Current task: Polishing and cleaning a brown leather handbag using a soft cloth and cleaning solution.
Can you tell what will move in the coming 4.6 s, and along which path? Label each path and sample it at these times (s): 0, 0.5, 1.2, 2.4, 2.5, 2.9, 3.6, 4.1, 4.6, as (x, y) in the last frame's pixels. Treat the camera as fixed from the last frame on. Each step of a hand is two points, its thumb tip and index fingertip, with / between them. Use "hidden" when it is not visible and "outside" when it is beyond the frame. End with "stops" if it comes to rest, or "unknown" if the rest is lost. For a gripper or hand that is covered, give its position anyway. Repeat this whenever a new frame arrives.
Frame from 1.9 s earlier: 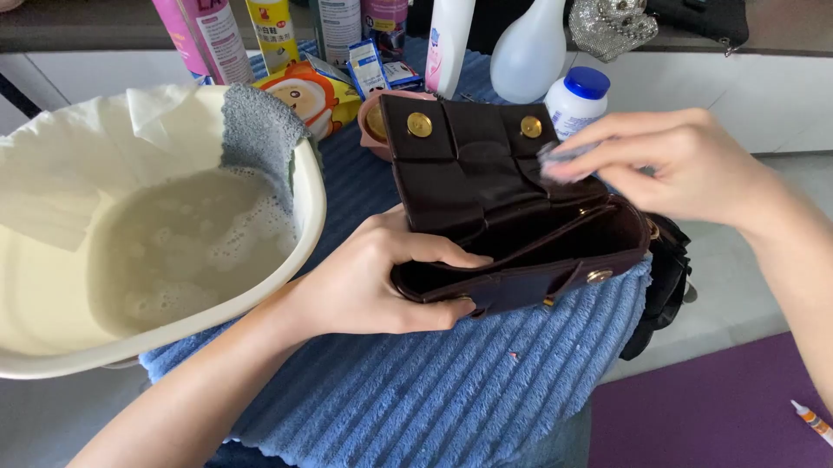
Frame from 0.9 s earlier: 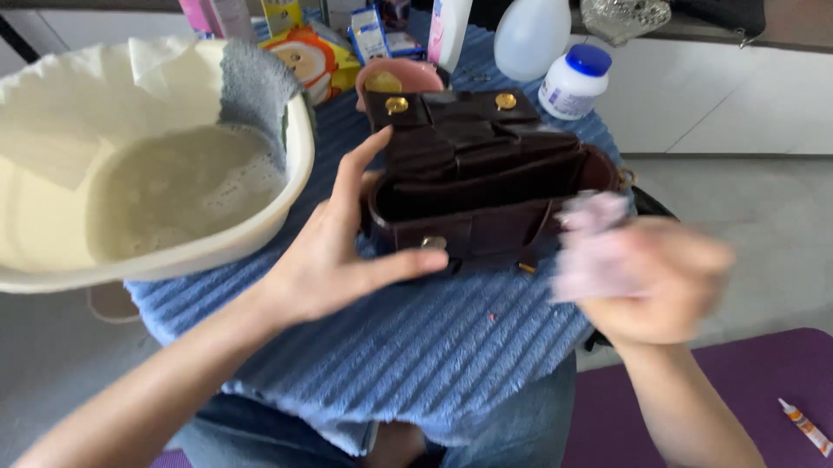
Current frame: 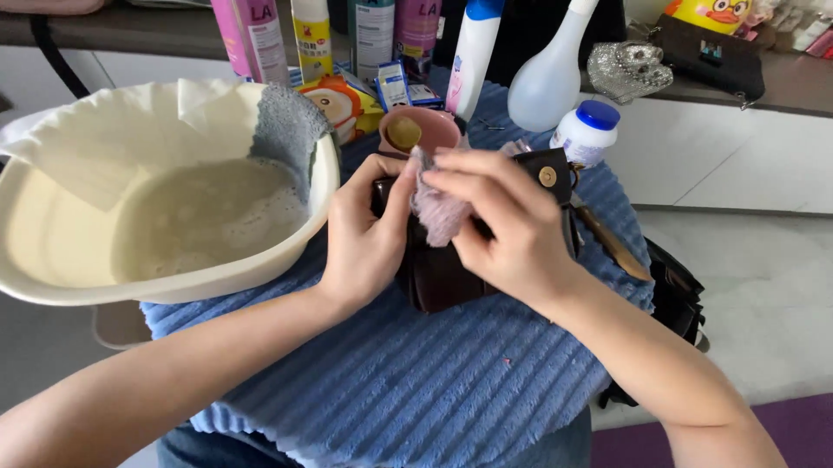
dark brown leather handbag: (462, 254) (475, 220) (461, 243) (467, 229) (467, 228) (437, 243) (457, 225) (458, 226) (466, 218)
pink and gray soft cloth: (436, 205) (430, 257) (455, 209) (634, 161) (615, 172) (490, 196) (451, 205) (446, 212) (455, 223)
left hand: (413, 166)/(421, 183) (397, 181)/(419, 187) (401, 184)/(388, 215) (400, 182)/(386, 215) (401, 181)/(386, 216) (403, 185)/(388, 219) (396, 179)/(382, 216) stops
right hand: (453, 190)/(428, 173) (424, 250)/(419, 231) (481, 203)/(451, 172) (740, 180)/(758, 152) (669, 156)/(669, 104) (463, 226)/(449, 155) (407, 274)/(407, 222) (425, 275)/(413, 225) (442, 277)/(415, 260)

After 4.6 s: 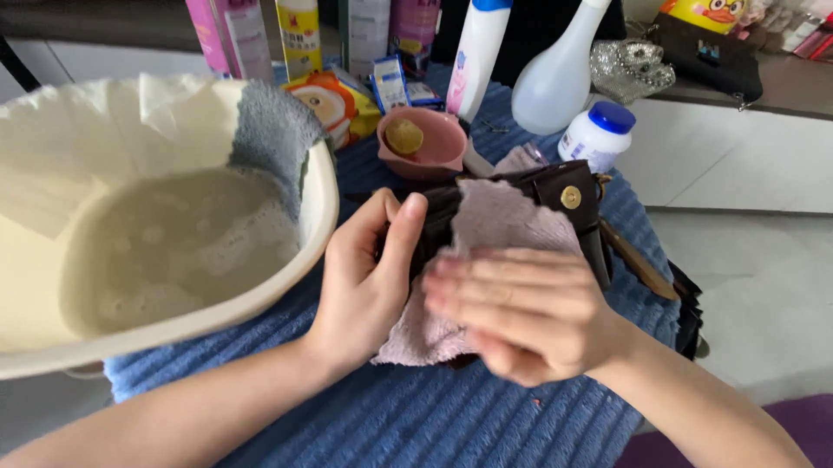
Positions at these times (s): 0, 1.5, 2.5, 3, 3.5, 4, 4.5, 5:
dark brown leather handbag: (495, 254) (501, 236) (496, 242) (490, 253) (489, 274) (476, 277) (509, 240) (499, 277)
pink and gray soft cloth: (482, 260) (474, 282) (498, 274) (500, 260) (527, 199) (517, 227) (489, 321) (548, 203)
left hand: (414, 203)/(394, 252) (422, 206)/(392, 249) (449, 228)/(394, 254) (449, 228)/(396, 255) (452, 232)/(398, 255) (448, 229)/(395, 254) (457, 255)/(406, 275) (453, 244)/(402, 262)
right hand: (469, 329)/(432, 304) (467, 297)/(474, 285) (475, 291)/(481, 229) (496, 269)/(515, 217) (539, 207)/(562, 140) (514, 243)/(553, 159) (493, 355)/(488, 268) (553, 219)/(615, 165)

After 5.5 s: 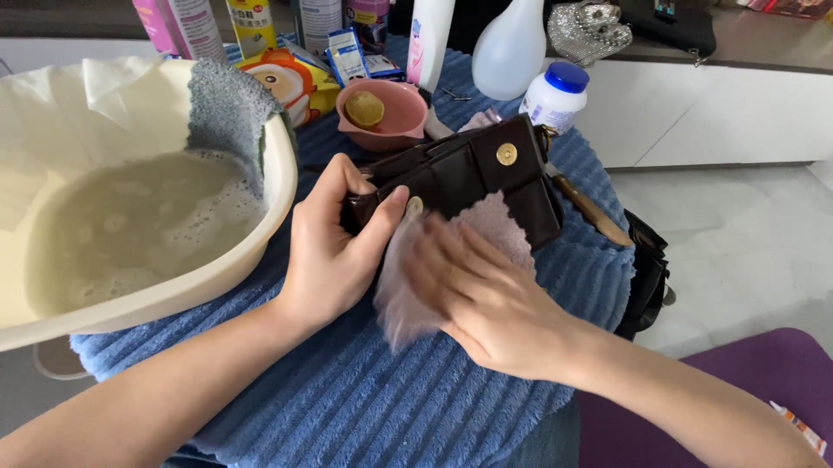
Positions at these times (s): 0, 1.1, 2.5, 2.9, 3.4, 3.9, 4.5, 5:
dark brown leather handbag: (458, 195) (463, 216) (457, 227) (445, 232) (422, 292) (443, 231) (439, 234) (446, 236)
pink and gray soft cloth: (442, 266) (571, 206) (330, 296) (343, 286) (280, 227) (332, 279) (335, 274) (405, 272)
left hand: (396, 190)/(355, 214) (413, 318)/(366, 151) (312, 295)/(316, 214) (309, 284)/(323, 223) (316, 276)/(312, 244) (308, 283)/(289, 196) (300, 302)/(280, 201) (309, 280)/(296, 203)
right hand: (425, 320)/(400, 263) (537, 199)/(537, 201) (331, 354)/(310, 268) (365, 344)/(313, 325) (304, 208)/(310, 192) (351, 311)/(323, 279) (347, 345)/(306, 296) (382, 353)/(350, 325)

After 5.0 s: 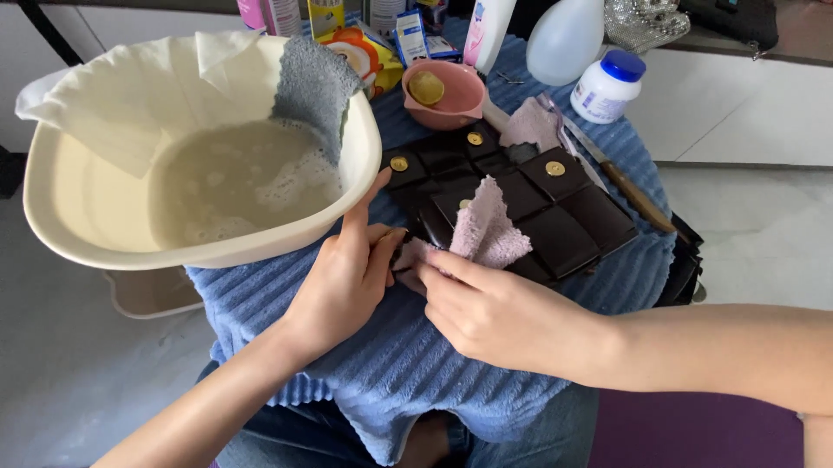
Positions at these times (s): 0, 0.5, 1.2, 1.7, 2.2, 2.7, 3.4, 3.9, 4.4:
dark brown leather handbag: (514, 208) (515, 206) (516, 214) (555, 209) (522, 201) (531, 185) (509, 175) (525, 171) (526, 160)
pink and gray soft cloth: (475, 237) (508, 276) (609, 243) (649, 193) (558, 176) (493, 155) (530, 153) (585, 165) (682, 118)
left hand: (392, 237)/(385, 171) (403, 238)/(405, 181) (479, 343)/(529, 252) (538, 293)/(552, 192) (513, 253)/(507, 192) (507, 262)/(488, 204) (487, 250)/(455, 179) (483, 237)/(463, 175) (471, 230)/(439, 170)
right hand: (451, 303)/(424, 278) (497, 355)/(495, 336) (673, 224)/(641, 216) (684, 145)/(682, 139) (586, 186)/(571, 170) (514, 254)/(505, 160) (522, 242)/(506, 166) (554, 202)/(573, 164) (708, 130)/(719, 93)

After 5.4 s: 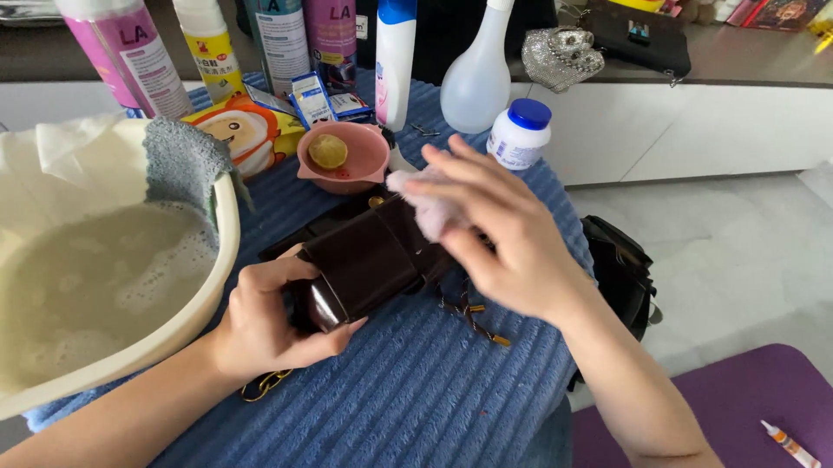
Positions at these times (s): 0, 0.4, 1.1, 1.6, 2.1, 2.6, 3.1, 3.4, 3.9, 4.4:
dark brown leather handbag: (391, 247) (404, 245) (401, 238) (392, 252) (393, 219) (387, 217) (376, 227) (377, 221) (394, 222) (422, 270)
pink and gray soft cloth: (429, 202) (491, 172) (502, 326) (447, 215) (524, 204) (478, 174) (416, 167) (419, 145) (493, 180) (541, 174)
left hand: (352, 323)/(306, 271) (355, 330)/(327, 279) (354, 320)/(315, 267) (355, 323)/(319, 269) (342, 294)/(293, 250) (339, 285)/(292, 243) (343, 298)/(289, 254) (340, 289)/(295, 245) (347, 290)/(298, 246) (369, 359)/(356, 275)
right hand: (438, 224)/(410, 188) (496, 191)/(477, 185) (514, 322)/(484, 329) (464, 261)/(450, 229) (558, 194)/(549, 175) (499, 206)/(483, 189) (429, 195)/(405, 163) (428, 146)/(401, 143) (500, 164)/(466, 165) (570, 168)/(510, 172)

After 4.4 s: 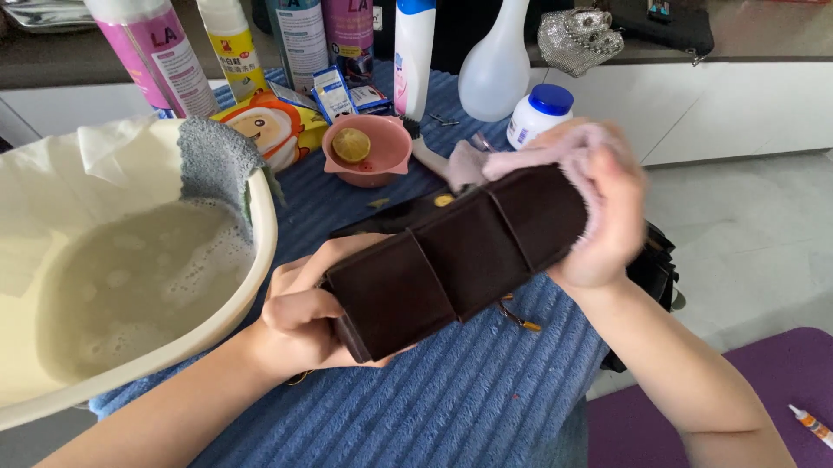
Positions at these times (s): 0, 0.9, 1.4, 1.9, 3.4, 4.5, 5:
dark brown leather handbag: (456, 257) (392, 240) (374, 213) (366, 250) (387, 225) (386, 209) (388, 202)
pink and gray soft cloth: (573, 159) (404, 183) (394, 136) (318, 205) (405, 130) (413, 137) (457, 173)
left hand: (406, 345)/(390, 265) (447, 252)/(378, 172) (391, 247)/(332, 181) (368, 254)/(332, 217) (374, 259)/(342, 194) (375, 239)/(335, 177) (374, 240)/(332, 179)
right hand: (604, 152)/(540, 158) (418, 206)/(408, 156) (443, 133)/(394, 103) (377, 250)/(342, 194) (457, 153)/(424, 137) (458, 179)/(432, 156) (494, 174)/(482, 161)

